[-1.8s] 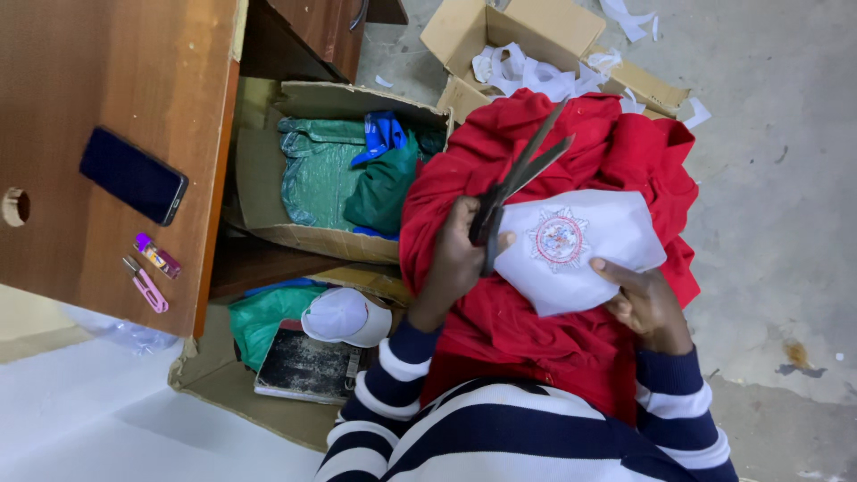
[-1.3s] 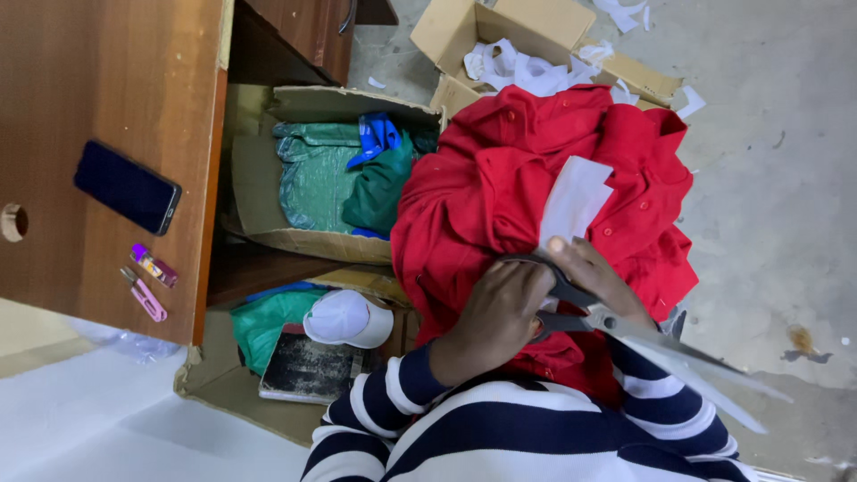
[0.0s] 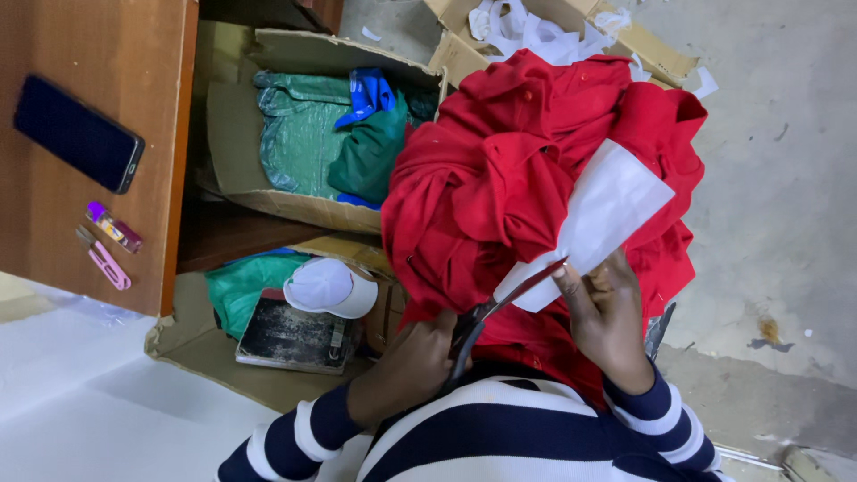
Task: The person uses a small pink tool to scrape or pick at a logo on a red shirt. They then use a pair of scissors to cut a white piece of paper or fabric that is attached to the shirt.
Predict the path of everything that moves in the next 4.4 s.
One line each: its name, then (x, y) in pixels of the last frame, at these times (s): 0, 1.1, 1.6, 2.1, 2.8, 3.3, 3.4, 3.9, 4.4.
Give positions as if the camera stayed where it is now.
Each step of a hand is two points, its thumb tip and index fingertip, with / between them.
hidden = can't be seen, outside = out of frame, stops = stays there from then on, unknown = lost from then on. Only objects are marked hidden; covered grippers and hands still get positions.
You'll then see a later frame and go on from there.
black-handled scissors: (487, 309) (472, 283) (483, 313) (485, 308) (485, 310) (467, 299) (463, 305) (482, 304) (505, 308)
white backing fabric piece: (603, 214) (581, 251) (592, 243) (580, 257) (573, 282) (582, 284) (574, 298) (616, 268) (610, 276)
left hand: (468, 365)/(457, 347) (435, 307)/(424, 316) (462, 371)/(452, 341) (463, 367)/(454, 338) (459, 368)/(453, 353) (418, 317)/(413, 318) (412, 319)/(411, 315) (435, 347)/(441, 316) (448, 349)/(455, 315)
right hand: (561, 273)/(556, 269) (623, 278)/(563, 256) (575, 278)/(581, 280) (553, 308)/(553, 291) (538, 327)/(540, 320) (626, 260)/(545, 265) (559, 288)/(544, 286) (582, 311)/(582, 316) (572, 326)/(562, 323)

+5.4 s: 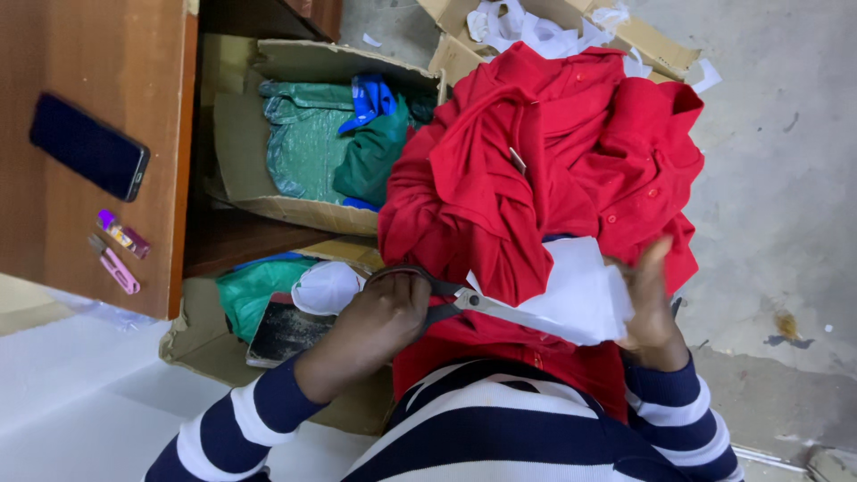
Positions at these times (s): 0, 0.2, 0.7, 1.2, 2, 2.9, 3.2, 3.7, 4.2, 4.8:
black-handled scissors: (470, 300) (453, 314) (471, 320) (478, 327) (466, 314) (145, 106) (206, 52) outside (282, 118) (283, 107)
red polo shirt with embroidered crest: (475, 214) (477, 216) (477, 225) (476, 227) (471, 225) (403, 174) (240, 177) (305, 118) (338, 185) (295, 127)
white backing fabric piece: (584, 291) (584, 301) (570, 311) (562, 314) (503, 313) (601, 229) (588, 230) (573, 223) (573, 237) (570, 234)
left hand: (423, 301)/(414, 295) (403, 322)/(412, 308) (405, 356)/(422, 338) (421, 366)/(428, 348) (421, 371)/(424, 356) (293, 218)/(272, 175) (22, 241)/outside (211, 27)/outside (259, 126)/(253, 107) (309, 137)/(305, 144)
right hand: (633, 265)/(559, 261) (568, 321)/(559, 319) (556, 348)/(545, 331) (535, 364)/(534, 361) (510, 333)/(496, 318) (599, 253)/(602, 242) (594, 254)/(599, 238) (591, 266)/(587, 266) (583, 267)/(593, 264) (574, 262)/(591, 266)

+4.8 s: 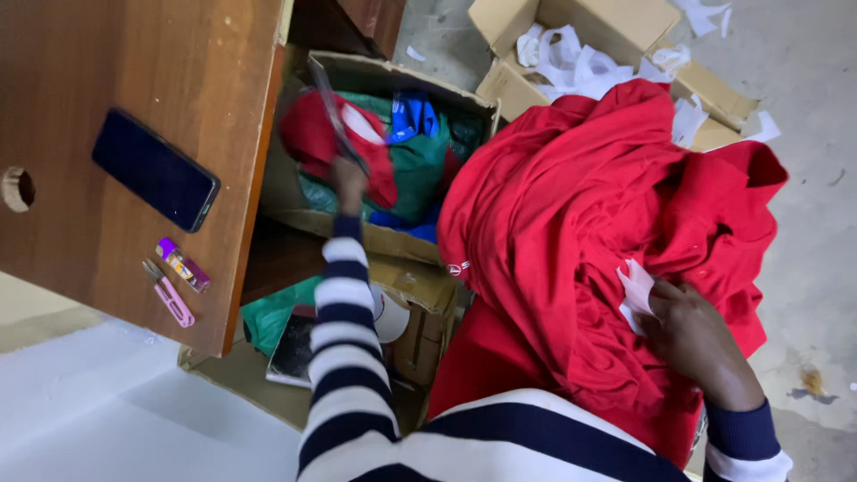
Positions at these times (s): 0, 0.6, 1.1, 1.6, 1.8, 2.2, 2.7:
black-handled scissors: (337, 131) (575, 145) (582, 196) (552, 226) (517, 244) (570, 293) (575, 267)
red polo shirt with embroidered crest: (337, 145) (413, 179) stops
white backing fabric piece: (635, 293) (729, 273) (709, 59) hidden hidden hidden hidden
red polo shirt: (569, 234) (610, 254) (594, 254) (597, 277) (621, 301) (624, 303) (664, 338)
left hand: (360, 163)/(355, 169) (593, 198)/(570, 186) (592, 253)/(564, 233) (571, 267)/(556, 237) (586, 313)/(565, 274) (608, 353)/(552, 299) (644, 377)/(636, 300)
right hand: (638, 323)/(656, 328) (713, 282)/(708, 268) (667, 71)/(660, 79) (627, 206)/(642, 171) (700, 224)/(706, 213) (609, 408)/(588, 397) (718, 401)/(709, 329)

